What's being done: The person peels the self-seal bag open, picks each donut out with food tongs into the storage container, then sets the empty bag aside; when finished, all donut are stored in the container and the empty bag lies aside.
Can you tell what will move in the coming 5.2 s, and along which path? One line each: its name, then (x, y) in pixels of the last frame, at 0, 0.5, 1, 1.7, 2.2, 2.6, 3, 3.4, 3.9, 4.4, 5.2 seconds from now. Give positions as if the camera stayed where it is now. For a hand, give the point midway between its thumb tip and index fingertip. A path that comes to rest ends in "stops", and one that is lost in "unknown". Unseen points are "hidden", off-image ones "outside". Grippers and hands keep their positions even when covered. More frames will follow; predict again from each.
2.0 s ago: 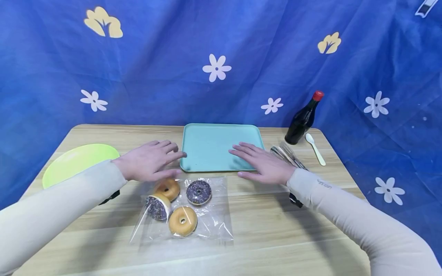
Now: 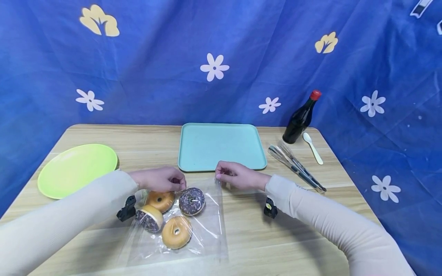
right hand: (205, 179) (205, 185) (209, 189) (209, 190) (210, 191) (217, 193) (212, 193) (210, 199) (218, 199) (211, 206) (219, 206)

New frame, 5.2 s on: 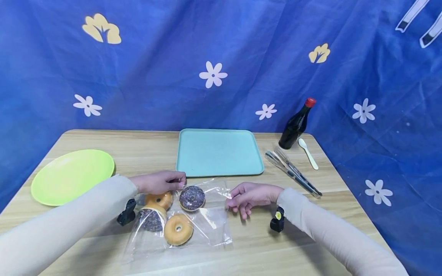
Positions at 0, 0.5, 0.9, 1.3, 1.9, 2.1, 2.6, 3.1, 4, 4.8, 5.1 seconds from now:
left hand: (170, 189) (169, 189) (169, 189) (169, 189) (169, 189) (169, 190) (171, 188) (192, 205) (190, 208) (193, 210) (194, 212)
right hand: (217, 210) (214, 219) (222, 221) (217, 222) (222, 235) (227, 239) (227, 233) (223, 216) (205, 207) stops

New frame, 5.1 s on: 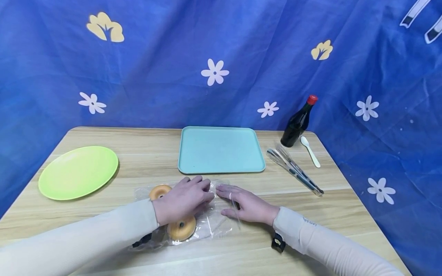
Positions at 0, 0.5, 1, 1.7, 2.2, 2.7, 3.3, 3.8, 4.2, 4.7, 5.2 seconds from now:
metal food tongs: (294, 168) (294, 168) (294, 168) (294, 168) (294, 168) (292, 165) (293, 161) (275, 182) (253, 193) (232, 194) (226, 196)
left hand: (195, 208) (196, 199) (196, 197) (194, 196) (193, 198) (193, 200) (195, 198) stops
right hand: (207, 203) (208, 202) (208, 202) (227, 198) (275, 161) (279, 170) (281, 166) (263, 185) (242, 196) (227, 194) (223, 196)

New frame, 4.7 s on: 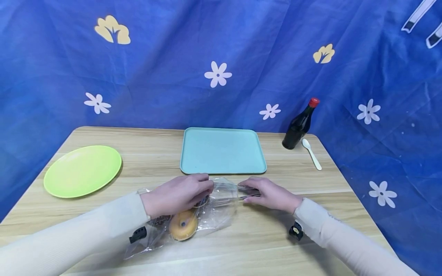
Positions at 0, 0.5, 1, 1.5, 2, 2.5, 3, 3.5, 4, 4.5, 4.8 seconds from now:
metal food tongs: (233, 194) (228, 196) (228, 195) (248, 195) (275, 185) (262, 158) (234, 142) (225, 142) (224, 141) (241, 145) (256, 162)
chocolate sprinkle donut: (201, 200) (201, 200) (199, 201) (214, 201) (240, 187) (234, 151) (209, 136) (203, 136) stops
right hand: (228, 194) (224, 196) (225, 195) (239, 196) (266, 188) (254, 162) (226, 145) (218, 145) (216, 146) (231, 149) (246, 167)

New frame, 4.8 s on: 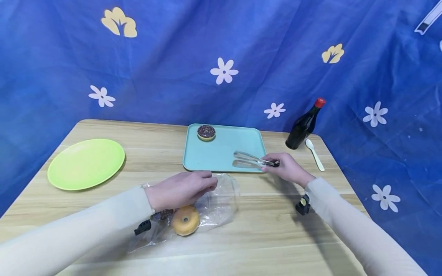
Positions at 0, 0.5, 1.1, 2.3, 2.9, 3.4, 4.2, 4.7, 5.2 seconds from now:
metal food tongs: (260, 162) (261, 191) (231, 200) (218, 208) (247, 201) (274, 187) (267, 152) (261, 157) (258, 157)
blue-frosted donut with golden underside: (186, 220) (186, 220) (186, 220) (182, 221) (212, 209) (239, 188) (241, 140) (237, 135) (234, 135)
right hand: (249, 165) (250, 194) (224, 205) (215, 209) (239, 203) (265, 189) (258, 157) (248, 159) (244, 156)

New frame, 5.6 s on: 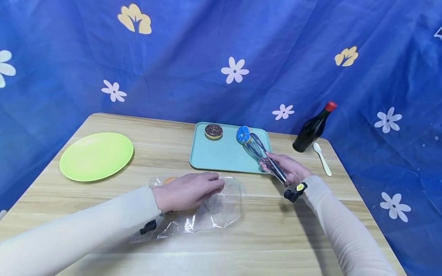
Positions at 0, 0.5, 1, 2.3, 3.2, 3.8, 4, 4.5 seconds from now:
metal food tongs: (266, 158) (269, 159) (270, 161) (251, 197) (215, 200) (207, 201) (206, 200) (215, 200)
right hand: (254, 155) (255, 154) (255, 158) (241, 199) (208, 206) (199, 204) (200, 206) (210, 204)

